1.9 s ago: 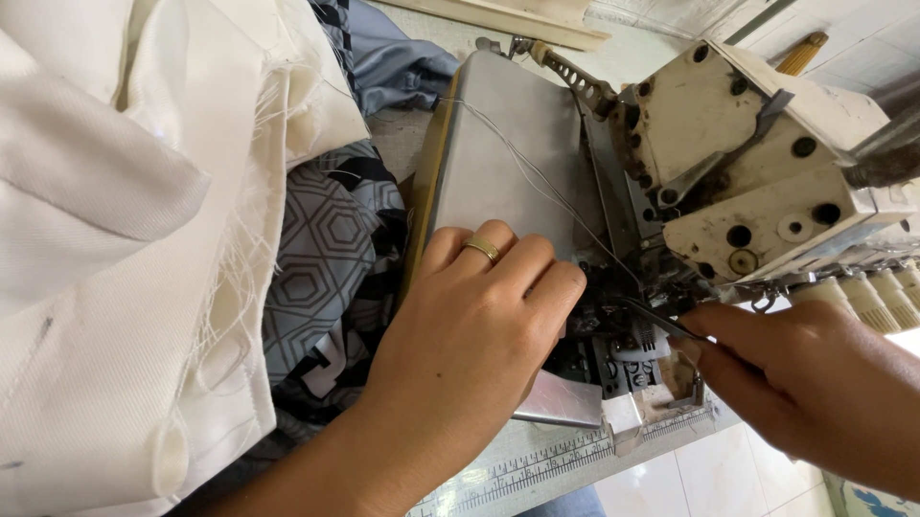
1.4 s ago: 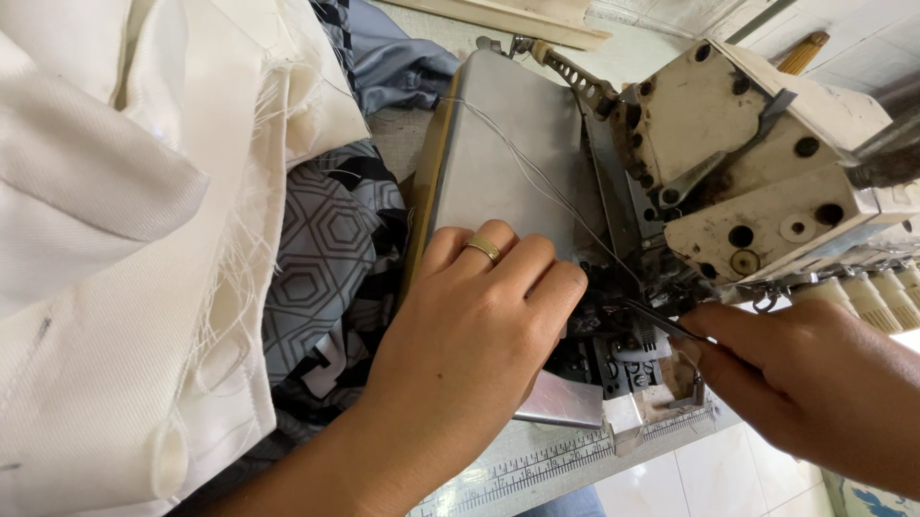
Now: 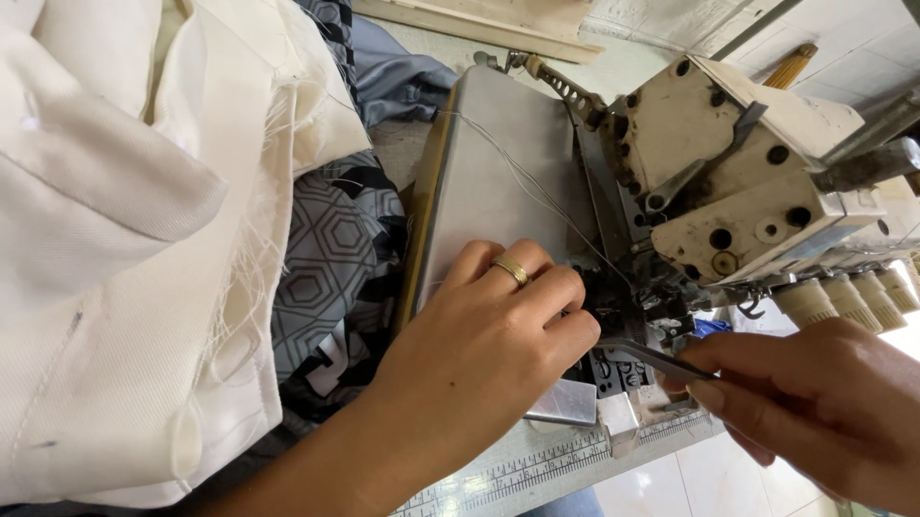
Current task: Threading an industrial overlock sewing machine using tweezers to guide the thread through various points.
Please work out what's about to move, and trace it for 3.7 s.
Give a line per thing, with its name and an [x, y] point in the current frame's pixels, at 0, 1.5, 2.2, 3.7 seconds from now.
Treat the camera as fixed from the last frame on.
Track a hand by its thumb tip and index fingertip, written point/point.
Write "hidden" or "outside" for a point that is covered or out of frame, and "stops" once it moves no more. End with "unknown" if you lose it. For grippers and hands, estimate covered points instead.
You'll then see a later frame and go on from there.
metal tweezers: [678, 369] [676, 371] [671, 334] [684, 341]
left hand: [544, 317]/[555, 345] [543, 320]/[547, 349] [541, 305]/[559, 315] [533, 295]/[544, 322]
right hand: [699, 387]/[655, 392] [692, 387]/[662, 401] [670, 351]/[680, 365] [683, 358]/[710, 375]

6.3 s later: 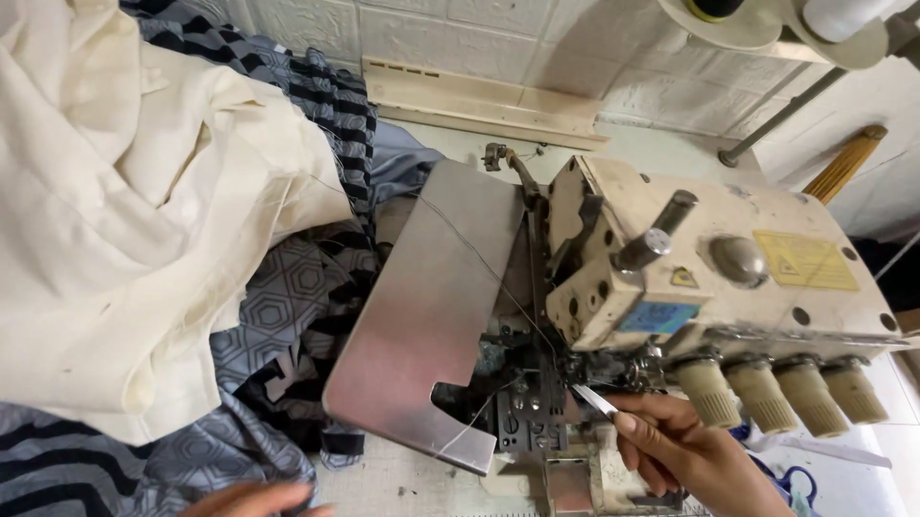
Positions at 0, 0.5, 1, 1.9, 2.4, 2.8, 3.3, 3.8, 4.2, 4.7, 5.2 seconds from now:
metal tweezers: [609, 412] [592, 415] [664, 466] hidden hidden hidden hidden [625, 439] [613, 432] [614, 434] [602, 431]
thin white thread: [470, 424] hidden hidden [468, 393] [471, 397] [483, 397] [485, 401] [492, 393] [499, 392] [499, 387] [506, 392]
left hand: outside/[299, 483] [473, 393]/[468, 413] [484, 394]/[475, 400] [456, 455]/[453, 464] [462, 453]/[456, 467] [459, 438]/[456, 451] [472, 457]/[471, 420] [500, 435]/[485, 429] [487, 405]/[479, 425] [462, 382]/[476, 390] [466, 395]/[469, 401]
right hand: [621, 423]/[588, 404] [600, 420]/[600, 460] [685, 509]/[664, 452] outside unknown

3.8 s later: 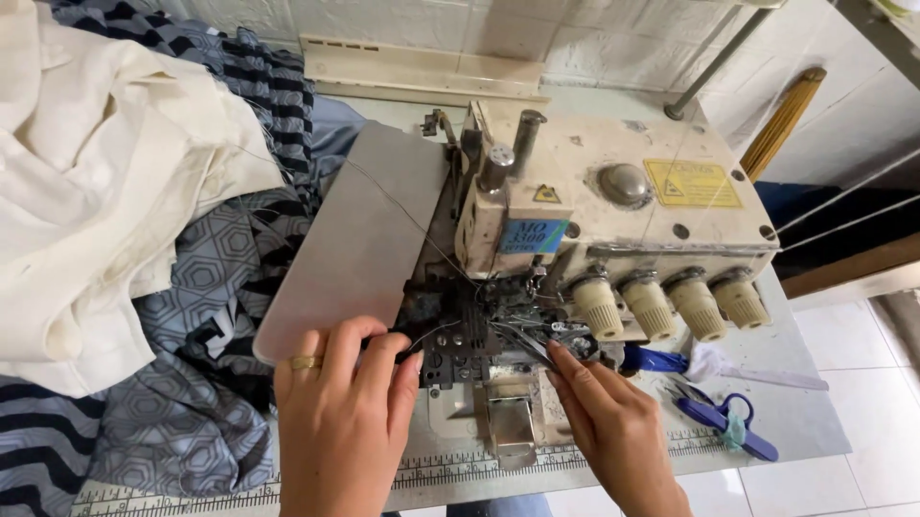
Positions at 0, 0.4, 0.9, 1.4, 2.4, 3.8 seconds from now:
metal tweezers: [546, 356] [542, 355] [550, 361] [540, 360] [519, 362] [522, 363]
left hand: [414, 350]/[402, 348] [407, 329]/[399, 346] [380, 308]/[393, 314] [391, 323]/[396, 330] [411, 326]/[415, 310] [405, 338]/[410, 327]
right hand: [550, 379]/[553, 339] [549, 381]/[550, 343] [558, 376]/[547, 384] [549, 372]/[528, 370] [520, 365]/[505, 365] [525, 367]/[507, 366]

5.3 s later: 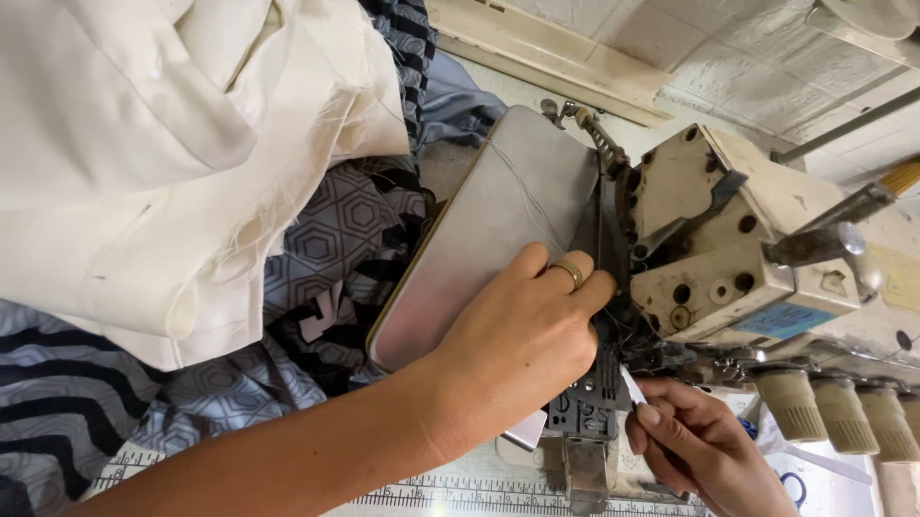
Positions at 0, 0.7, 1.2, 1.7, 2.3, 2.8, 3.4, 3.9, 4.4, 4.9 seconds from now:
metal tweezers: [638, 399] [645, 390] [656, 395] [686, 417] [686, 459] [689, 439] [661, 423] [653, 427] stops
left hand: [562, 329]/[560, 346] [549, 308]/[553, 345] [552, 305]/[557, 344] [564, 306]/[564, 338] [579, 339]/[578, 341] [575, 355]/[579, 346] [582, 357]/[579, 352] [569, 346]/[588, 349] [551, 319]/[567, 344] [534, 314]/[539, 347]
right hand: [645, 409]/[617, 403] [657, 405]/[636, 405] [674, 423]/[658, 375] [701, 468]/[701, 407] [695, 481]/[675, 463] [696, 440]/[673, 433] [667, 424]/[642, 415] [646, 412]/[612, 390] [644, 403]/[615, 384] [645, 402]/[619, 379]

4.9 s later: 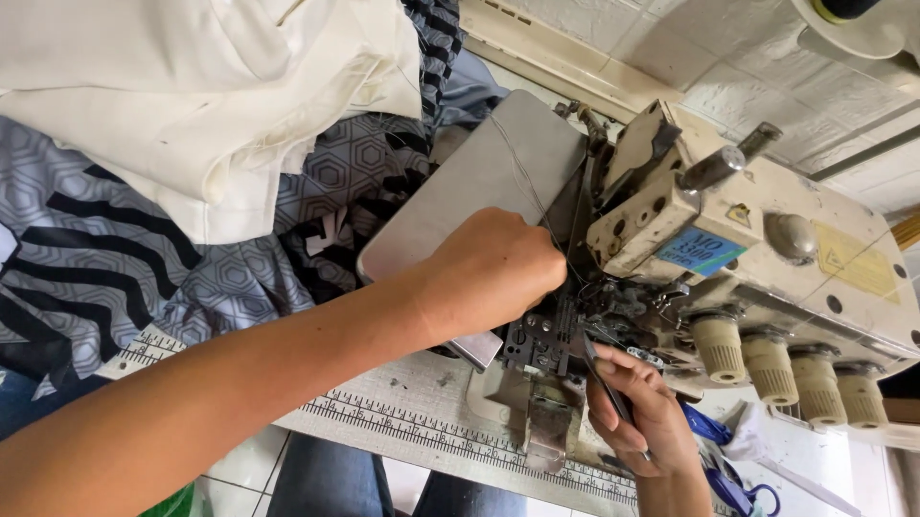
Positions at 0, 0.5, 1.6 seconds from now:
left hand: [504, 265]/[503, 292] [521, 270]/[505, 289] [556, 326]/[545, 357]
right hand: [604, 370]/[582, 346] [600, 368]/[577, 345] [610, 409]/[594, 384]

